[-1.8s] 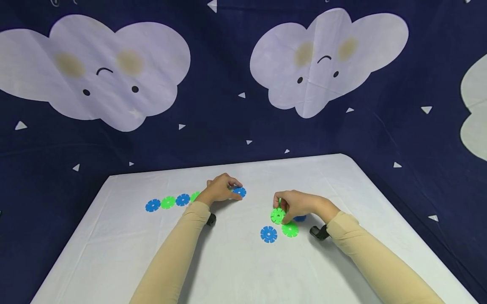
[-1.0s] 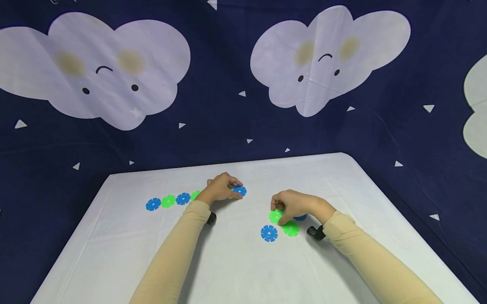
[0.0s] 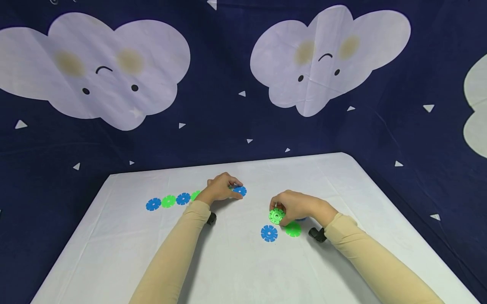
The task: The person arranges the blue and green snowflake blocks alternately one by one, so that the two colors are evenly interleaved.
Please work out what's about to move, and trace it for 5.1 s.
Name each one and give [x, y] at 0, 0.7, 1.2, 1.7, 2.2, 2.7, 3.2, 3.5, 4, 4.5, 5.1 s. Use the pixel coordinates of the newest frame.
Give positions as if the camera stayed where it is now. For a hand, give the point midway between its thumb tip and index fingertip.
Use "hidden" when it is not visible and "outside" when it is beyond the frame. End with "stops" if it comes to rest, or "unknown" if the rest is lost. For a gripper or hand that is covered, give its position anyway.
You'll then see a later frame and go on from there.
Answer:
green snowflake block: [277, 216] [266, 195] [257, 191] [254, 192] stops
left hand: [243, 192] [243, 192] [243, 192] [243, 192] [243, 193] [243, 192] [244, 192] [249, 191] [255, 190] stops
right hand: [277, 220] [266, 197] [257, 192] [254, 193] [253, 193] [258, 191] [264, 211] [267, 225] [269, 238] stops

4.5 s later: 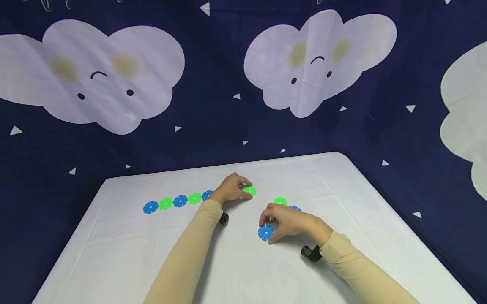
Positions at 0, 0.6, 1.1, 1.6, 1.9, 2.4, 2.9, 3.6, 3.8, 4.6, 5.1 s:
blue snowflake block: [266, 232] [267, 233] [267, 232] [267, 232] [268, 233] [267, 230] [269, 206] [268, 188] [267, 187] [264, 187] [263, 188]
right hand: [266, 238] [268, 236] [267, 236] [268, 237] [268, 238] [267, 233] [268, 208] [267, 189] [267, 188] [264, 187] [262, 188]

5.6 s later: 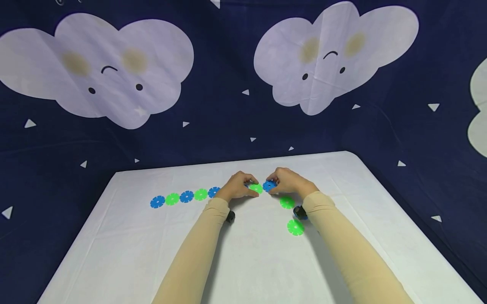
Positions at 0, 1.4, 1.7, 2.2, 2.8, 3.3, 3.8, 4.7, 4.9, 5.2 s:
green snowflake block: [287, 202] [287, 202] [287, 202] [287, 202] [288, 202] [288, 201] [289, 202] [291, 186] stops
left hand: [259, 190] [264, 186] [269, 185] stops
right hand: [269, 188] [283, 196] [286, 200] [288, 202] [288, 203] [289, 203] [288, 204] [291, 188] stops

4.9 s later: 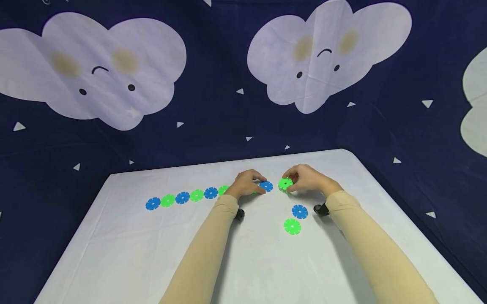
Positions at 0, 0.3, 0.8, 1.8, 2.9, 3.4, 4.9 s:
right hand: [286, 185] [284, 186] [281, 186] [279, 185] [280, 185] [280, 184] [301, 213]

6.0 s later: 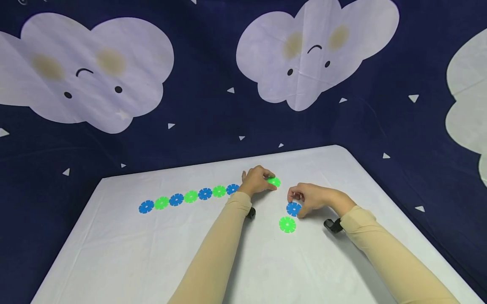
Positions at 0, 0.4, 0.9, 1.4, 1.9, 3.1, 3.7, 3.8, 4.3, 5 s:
blue snowflake block: [294, 209] [294, 208] [296, 207] [297, 196] [294, 180] [287, 179] stops
right hand: [296, 211] [296, 210] [296, 211] [295, 198] [294, 180] [286, 180] [286, 181] [286, 181] [291, 182] [290, 219]

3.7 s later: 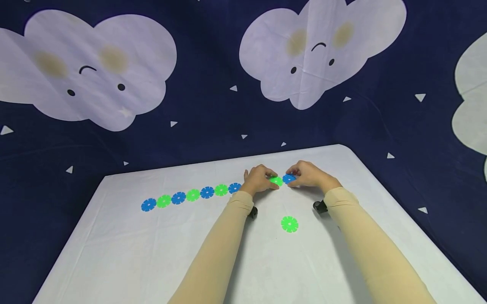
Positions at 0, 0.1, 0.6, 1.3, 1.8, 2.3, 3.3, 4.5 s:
left hand: [279, 182] [279, 182] [279, 182] [279, 182] [280, 181] [289, 179] stops
right hand: [289, 180] [288, 180] [293, 182] [293, 219] [292, 223] stops

